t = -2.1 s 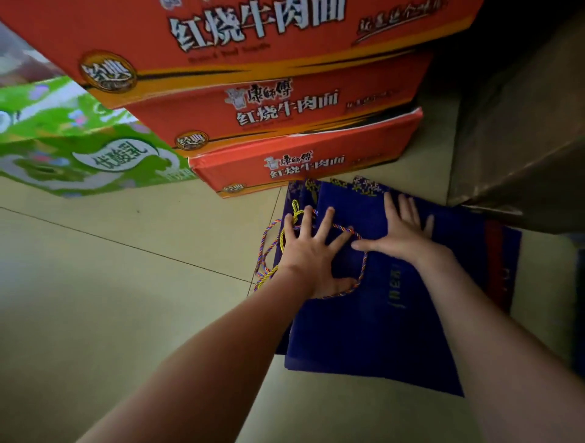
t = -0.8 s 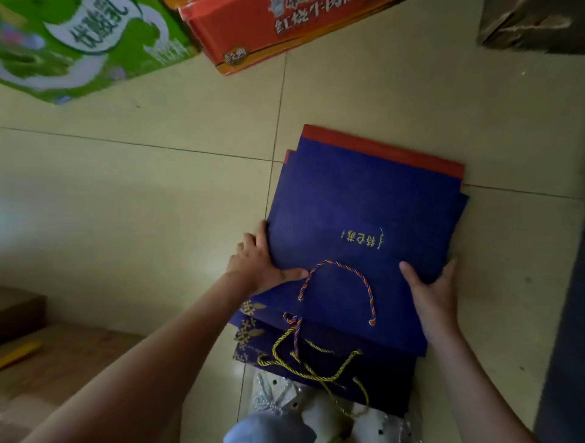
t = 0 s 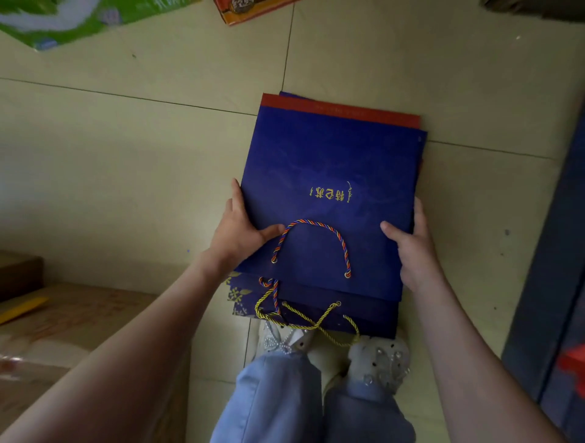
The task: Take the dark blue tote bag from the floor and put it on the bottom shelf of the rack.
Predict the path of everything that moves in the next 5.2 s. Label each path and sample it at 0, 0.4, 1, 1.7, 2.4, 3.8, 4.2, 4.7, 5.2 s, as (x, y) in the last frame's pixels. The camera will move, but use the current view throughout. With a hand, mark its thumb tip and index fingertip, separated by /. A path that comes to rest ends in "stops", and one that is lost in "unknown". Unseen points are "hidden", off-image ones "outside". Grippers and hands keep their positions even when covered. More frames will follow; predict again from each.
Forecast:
bunch of dark blue tote bags with red trim: (329, 210) (352, 286) outside outside outside outside outside stops
bunch of dark blue Milk Deluxe bags: hidden hidden (321, 226) (321, 226) (321, 226) (321, 226) (321, 226) (316, 232) (342, 255)
left hand: (283, 226)/(233, 178) (282, 305)/(234, 215) outside outside outside (544, 436)/(577, 409) (480, 409)/(513, 390) (316, 308)/(329, 280) (340, 331)/(372, 309)
right hand: (379, 224)/(404, 196) (414, 311)/(456, 272) outside outside outside outside (454, 407)/(535, 407) (368, 308)/(397, 275) (400, 345)/(447, 315)

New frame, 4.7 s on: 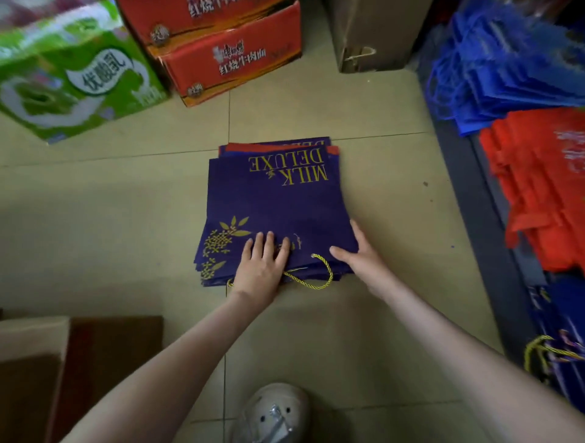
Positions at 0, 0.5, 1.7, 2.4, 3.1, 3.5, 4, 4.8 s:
bunch of dark blue Milk Deluxe bags: (272, 215) (291, 208) outside outside outside outside outside hidden
bunch of dark blue tote bags with red trim: hidden hidden (358, 236) (358, 236) (286, 199) (294, 203) (352, 193) outside
left hand: (284, 270)/(285, 231) (301, 257)/(325, 234) outside (486, 313)/(505, 278) (282, 264)/(279, 240) (275, 250)/(278, 238) (338, 211)/(347, 211) outside
right hand: (328, 250)/(346, 220) (356, 250)/(380, 207) outside (526, 357)/outside (324, 261)/(322, 255) (336, 256)/(330, 245) (424, 238)/(410, 218) outside

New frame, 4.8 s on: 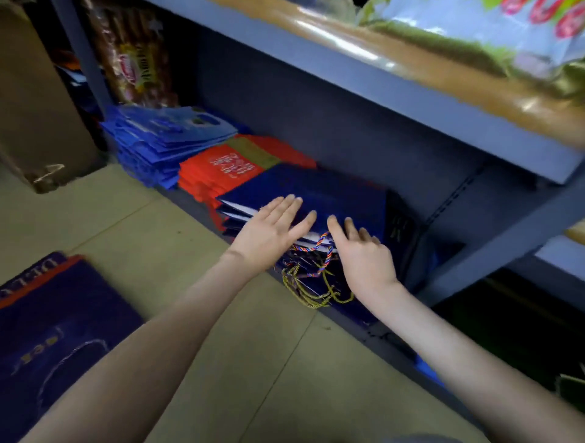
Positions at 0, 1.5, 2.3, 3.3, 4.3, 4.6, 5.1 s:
bunch of dark blue tote bags with red trim: (311, 210) (282, 264) (282, 264) (282, 264) hidden hidden hidden
bunch of dark blue tote bags with red trim: (55, 343) (55, 343) outside (117, 204) (346, 229) (342, 217) (336, 212)
left hand: (281, 232)/(306, 207) (61, 433)/(69, 384) (50, 380)/(44, 360) (154, 219)/(164, 211) (310, 247)/(329, 225) (310, 265)/(326, 227) (321, 253)/(304, 204)
right hand: (354, 253)/(341, 225) (154, 375)/(103, 367) (107, 324)/(103, 329) (225, 214)/(212, 202) (333, 299)/(348, 253) (320, 272)/(338, 227) (325, 267)/(357, 217)

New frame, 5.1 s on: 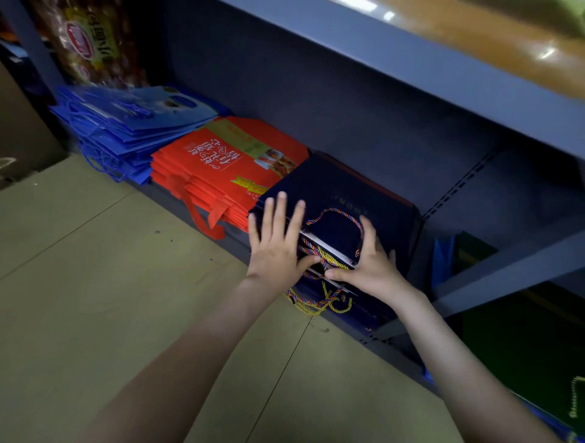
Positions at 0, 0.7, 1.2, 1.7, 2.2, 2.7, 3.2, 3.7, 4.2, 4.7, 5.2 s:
bunch of dark blue tote bags with red trim: (338, 215) (343, 215) (346, 216) (339, 210) (345, 222) (340, 222) (343, 220) (343, 216) (339, 217) (329, 213) (319, 212)
left hand: (320, 257)/(298, 202) (318, 275)/(317, 271) (319, 230)/(300, 229) (335, 267)/(343, 248) (304, 253)/(288, 262) (306, 277)/(307, 268) (298, 260)/(311, 255) (303, 254)/(300, 246) (278, 244)/(245, 206) (284, 241)/(252, 192) (271, 232)/(253, 200)
right hand: (324, 272)/(358, 214) (374, 234)/(372, 195) (347, 253)/(365, 200) (365, 230)/(399, 181) (349, 254)/(343, 203) (348, 254)/(345, 206) (342, 293)/(324, 237) (329, 281)/(336, 227) (327, 277)/(326, 218) (267, 234)/(252, 171) (270, 236)/(261, 206)

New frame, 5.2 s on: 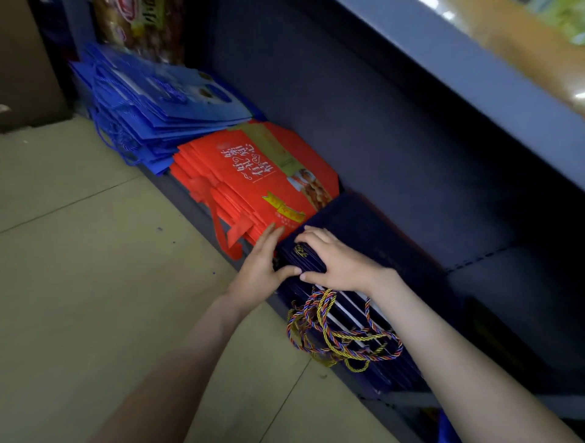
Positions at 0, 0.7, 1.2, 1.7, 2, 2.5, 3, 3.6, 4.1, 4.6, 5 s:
bunch of dark blue tote bags with red trim: (361, 260) (370, 271) (378, 277) (383, 277) (389, 279) (390, 281) (382, 276) (388, 279) (384, 282) (379, 275) (379, 277)
left hand: (299, 266)/(285, 226) (308, 310)/(281, 247) (309, 289)/(277, 245) (330, 333)/(321, 328) (331, 320)/(333, 321) (358, 342)/(346, 324) (356, 355)/(330, 336) (307, 338)/(296, 329) (312, 323)/(308, 320) (305, 336)/(296, 331) (309, 343)/(311, 333)
right hand: (300, 273)/(294, 235) (315, 304)/(333, 233) (335, 328)/(347, 261) (380, 354)/(369, 309) (385, 332)/(370, 312) (380, 357)/(362, 327) (391, 368)/(370, 328) (376, 352)/(378, 316) (367, 347)/(360, 315) (362, 351)/(371, 295) (362, 353)/(368, 302)

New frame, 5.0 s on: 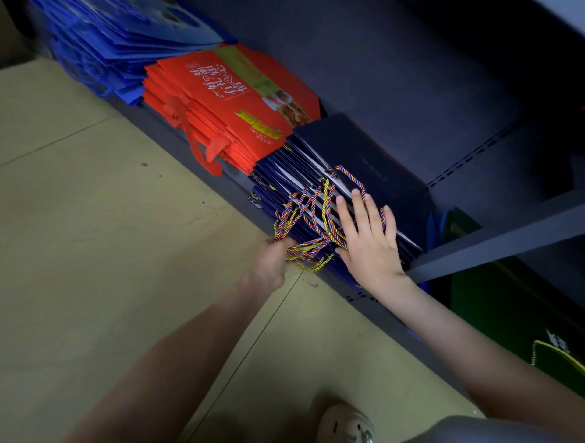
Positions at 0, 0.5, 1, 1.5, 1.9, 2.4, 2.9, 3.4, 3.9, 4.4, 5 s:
bunch of dark blue tote bags with red trim: (356, 178) (357, 177) (354, 177) (356, 178) (356, 177) (360, 175) (377, 170) (399, 135) (387, 151) (381, 156) (357, 179)
left hand: (296, 247)/(298, 239) (282, 219)/(279, 227) (278, 211)/(279, 226) (258, 221)/(260, 220) (254, 251)/(271, 236) (278, 235)/(280, 238) (271, 222)/(266, 213) (298, 210)/(293, 202) (301, 194)/(306, 198) (283, 210)/(288, 212) (292, 238)/(285, 238)
right hand: (345, 251)/(346, 199) (341, 249)/(340, 195) (321, 241)/(317, 191) (343, 228)/(338, 169) (343, 229)/(338, 167) (347, 218)/(348, 162) (357, 215)/(358, 155) (378, 193)/(381, 128) (369, 206)/(367, 143) (366, 210)/(362, 149) (339, 243)/(331, 195)

